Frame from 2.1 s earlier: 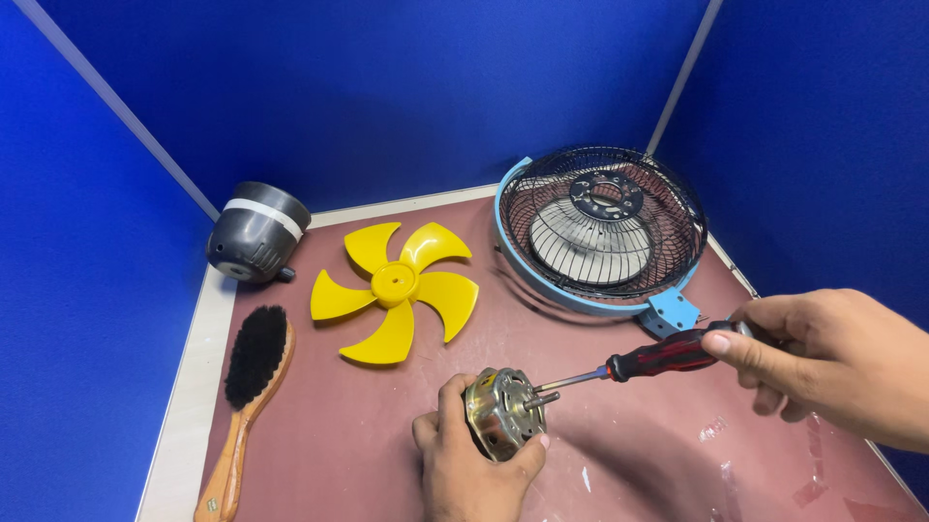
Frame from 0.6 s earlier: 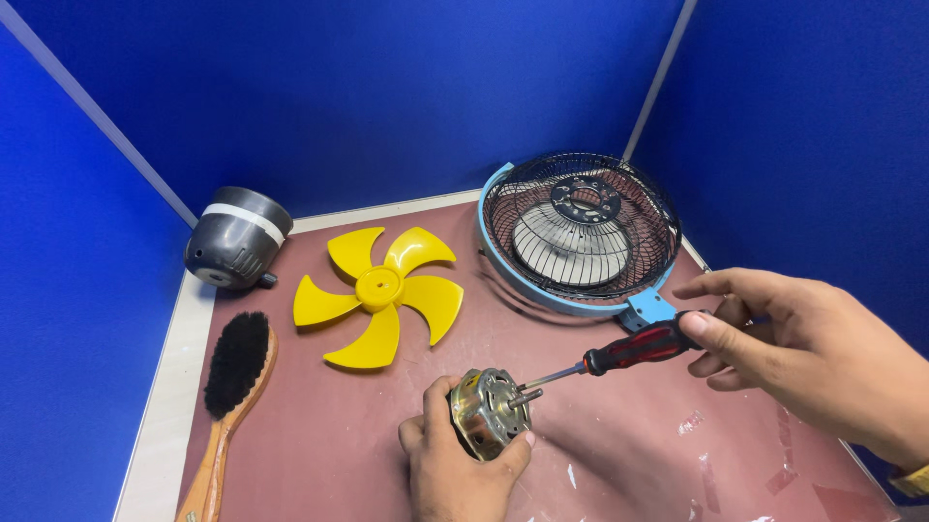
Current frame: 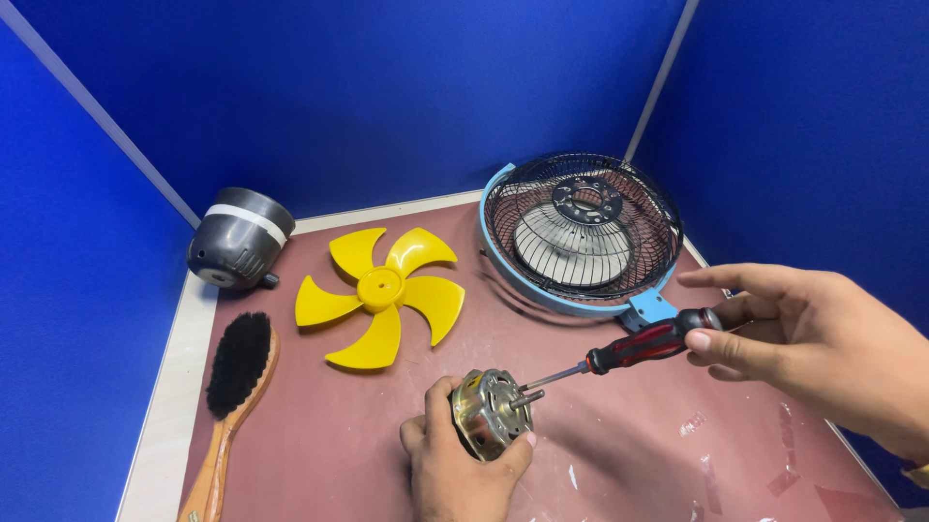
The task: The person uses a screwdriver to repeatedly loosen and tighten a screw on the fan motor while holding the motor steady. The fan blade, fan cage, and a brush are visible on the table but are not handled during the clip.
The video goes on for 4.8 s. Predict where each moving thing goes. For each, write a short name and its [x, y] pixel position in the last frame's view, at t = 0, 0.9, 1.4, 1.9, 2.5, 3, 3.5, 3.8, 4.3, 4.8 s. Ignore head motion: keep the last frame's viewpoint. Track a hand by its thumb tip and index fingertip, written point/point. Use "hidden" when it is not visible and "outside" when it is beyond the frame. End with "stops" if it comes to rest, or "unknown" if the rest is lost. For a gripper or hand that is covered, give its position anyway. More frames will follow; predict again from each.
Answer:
right hand: [686, 331]/[681, 298] [665, 360]/[673, 352] [674, 349]/[680, 334] [661, 329]/[671, 322] [684, 356]/[683, 332] [697, 334]/[685, 305] [701, 339]/[709, 321] [695, 336]/[701, 339] [696, 350]/[702, 326] [694, 360]/[703, 325]

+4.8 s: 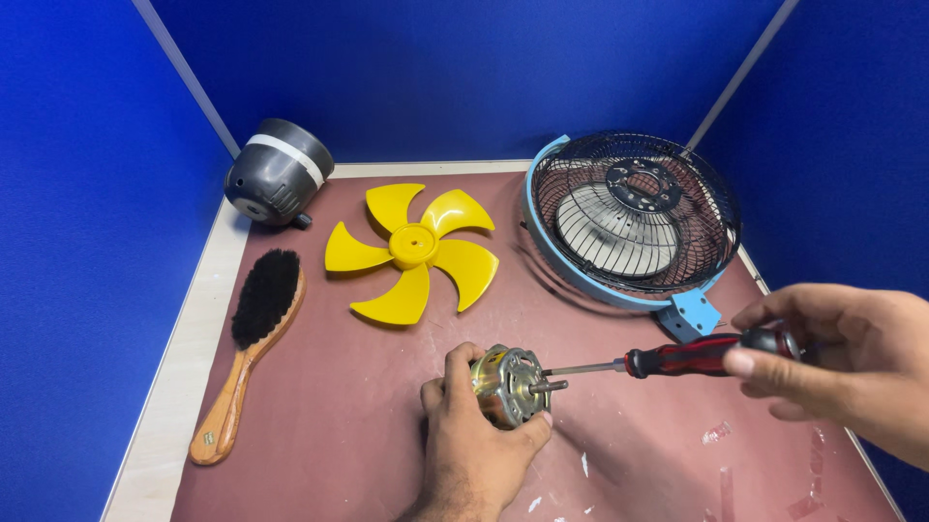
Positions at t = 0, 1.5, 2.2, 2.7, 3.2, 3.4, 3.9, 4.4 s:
red and black screwdriver: [671, 360] [670, 349] [606, 310] [595, 303] [596, 308] stops
metal fan motor: [509, 386] [511, 385] [489, 378] stops
left hand: [548, 422]/[477, 343] [549, 421]/[474, 341] [520, 403]/[461, 354] stops
right hand: [740, 363]/[753, 328] [740, 368]/[746, 339] [631, 304]/[622, 256] [642, 304]/[634, 267] [656, 309]/[645, 239] [646, 311]/[622, 239] [648, 309]/[623, 232] [648, 308]/[637, 240]

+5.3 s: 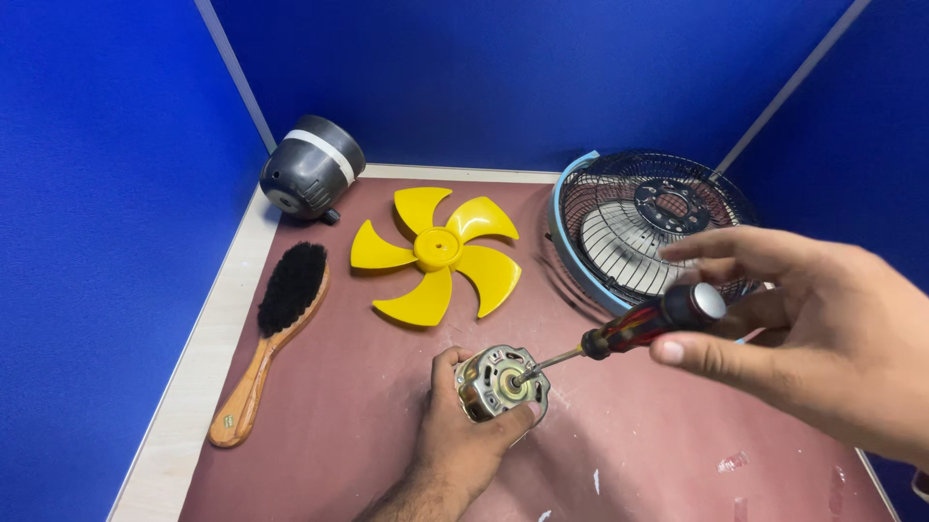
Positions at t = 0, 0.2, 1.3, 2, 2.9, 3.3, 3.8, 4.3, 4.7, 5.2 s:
red and black screwdriver: [626, 331] [628, 329] [731, 378] [726, 380] [684, 514] [855, 393] [761, 308] [784, 333] [828, 365] [594, 313]
metal fan motor: [501, 384] [501, 384] [507, 388] [507, 403] [493, 419] [494, 427] [496, 427] [496, 374] [507, 380] [509, 383]
small dark screw: hidden hidden hidden [743, 355] [743, 355] [743, 355] [739, 376] [735, 399] [730, 420] [546, 387]
left hand: [533, 410]/[477, 359] [537, 413]/[472, 355] [534, 394]/[486, 344] [528, 348]/[511, 357] [525, 388]/[519, 374] [527, 396]/[515, 386] [506, 379]/[485, 379] [474, 336]/[465, 354] [488, 343]/[471, 360] [489, 346]/[479, 353]
right hand: [669, 345]/[669, 283] [664, 345]/[657, 309] [807, 403]/[804, 367] [786, 409]/[783, 372] [816, 492]/[831, 487] [796, 418]/[812, 424] [719, 348]/[748, 353] [757, 383]/[781, 385] [761, 437]/[783, 421] [558, 375]/[574, 373]

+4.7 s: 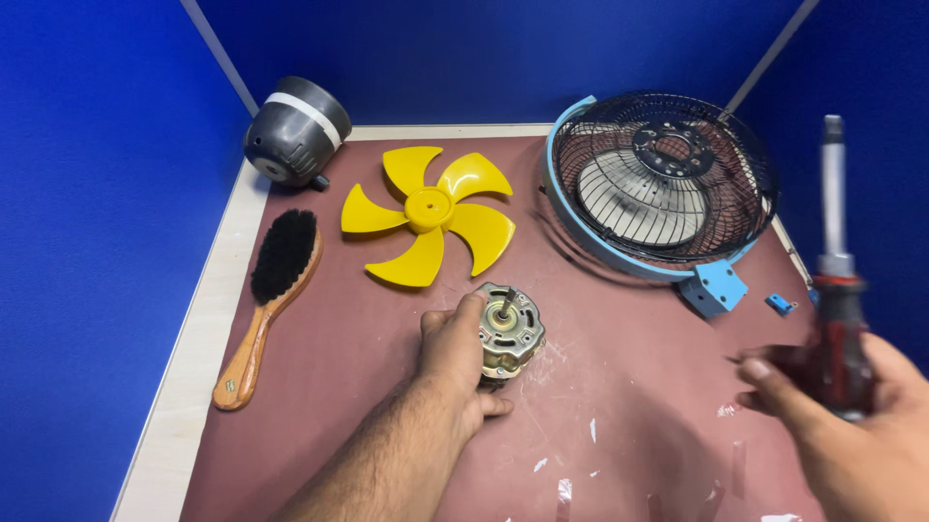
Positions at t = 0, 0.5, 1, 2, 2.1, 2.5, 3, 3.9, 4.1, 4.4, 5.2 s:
red and black screwdriver: [838, 297] [589, 257] [553, 261] [511, 283] [505, 304] [486, 337] [484, 347] [480, 351] [476, 350] [477, 350] [472, 336]
small dark screw: [733, 358] [543, 335] hidden hidden hidden hidden hidden hidden hidden hidden hidden
right hand: [765, 374]/[788, 357] [554, 322]/[570, 319] [531, 327]/[548, 308] [538, 341]/[544, 310] [541, 344]/[541, 320] [543, 352]/[541, 333] [545, 353]/[534, 333] [549, 350]/[540, 333] [543, 358]/[539, 339] [531, 364]/[531, 342] [532, 347]/[518, 325]

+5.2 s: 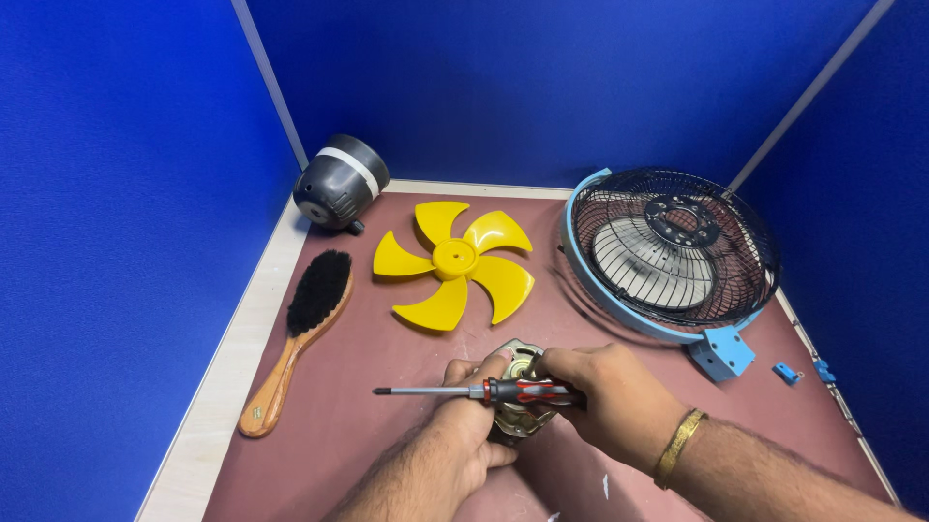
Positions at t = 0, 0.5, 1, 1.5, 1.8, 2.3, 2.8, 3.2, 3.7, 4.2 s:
red and black screwdriver: [495, 390] [508, 396] [507, 399] [505, 400] [501, 394] [504, 401] [505, 399] [504, 399] [672, 396] [759, 483]
metal fan motor: [521, 389] [519, 386] [520, 387] [518, 385] [518, 386] [519, 388] [518, 387] [517, 386] [532, 386] [543, 400]
left hand: [504, 351]/[496, 372] [505, 353]/[495, 369] [506, 353]/[497, 373] [504, 354]/[496, 373] [502, 354]/[498, 372] [504, 357]/[498, 375] [503, 354]/[497, 375] [503, 354]/[498, 374] [519, 359]/[504, 367] [538, 374]/[515, 380]
right hand: [553, 405]/[541, 382] [567, 412]/[558, 389] [563, 413]/[560, 392] [565, 411]/[556, 391] [553, 411]/[556, 395] [561, 411]/[552, 389] [560, 415]/[557, 392] [569, 410]/[560, 392] [701, 439]/[717, 421] outside/[787, 475]

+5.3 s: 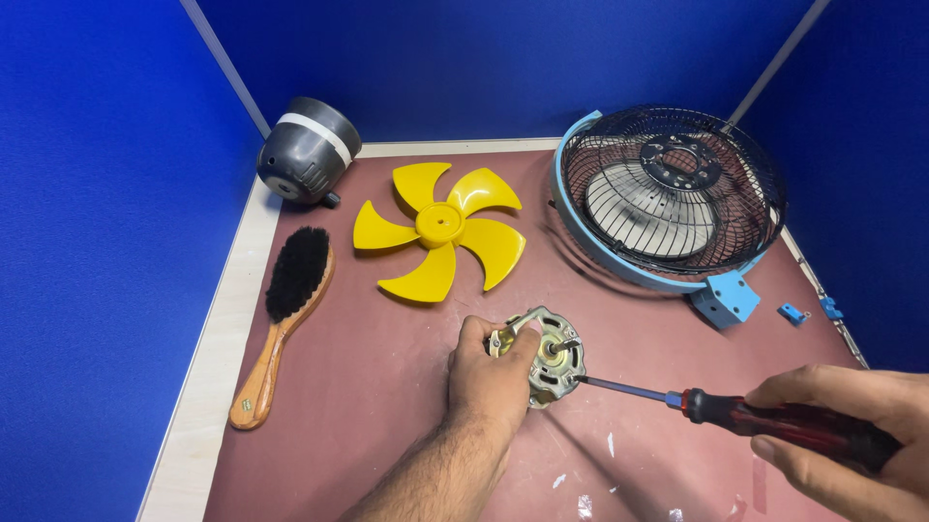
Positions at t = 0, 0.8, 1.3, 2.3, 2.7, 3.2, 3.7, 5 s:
red and black screwdriver: [733, 412] [711, 395] [712, 392] [703, 387] [700, 364] [715, 367] [712, 369] [690, 354]
small dark screw: [578, 378] [577, 381] [578, 379] [577, 380] [581, 381] [586, 380] [586, 376] [588, 395]
right hand: [762, 448]/[756, 404] [771, 436]/[786, 380] [779, 430]/[796, 367] [760, 430]/[778, 350] [774, 375]/[802, 343] [794, 370]/[819, 353] [786, 394]/[805, 351] [735, 351]/[768, 310]

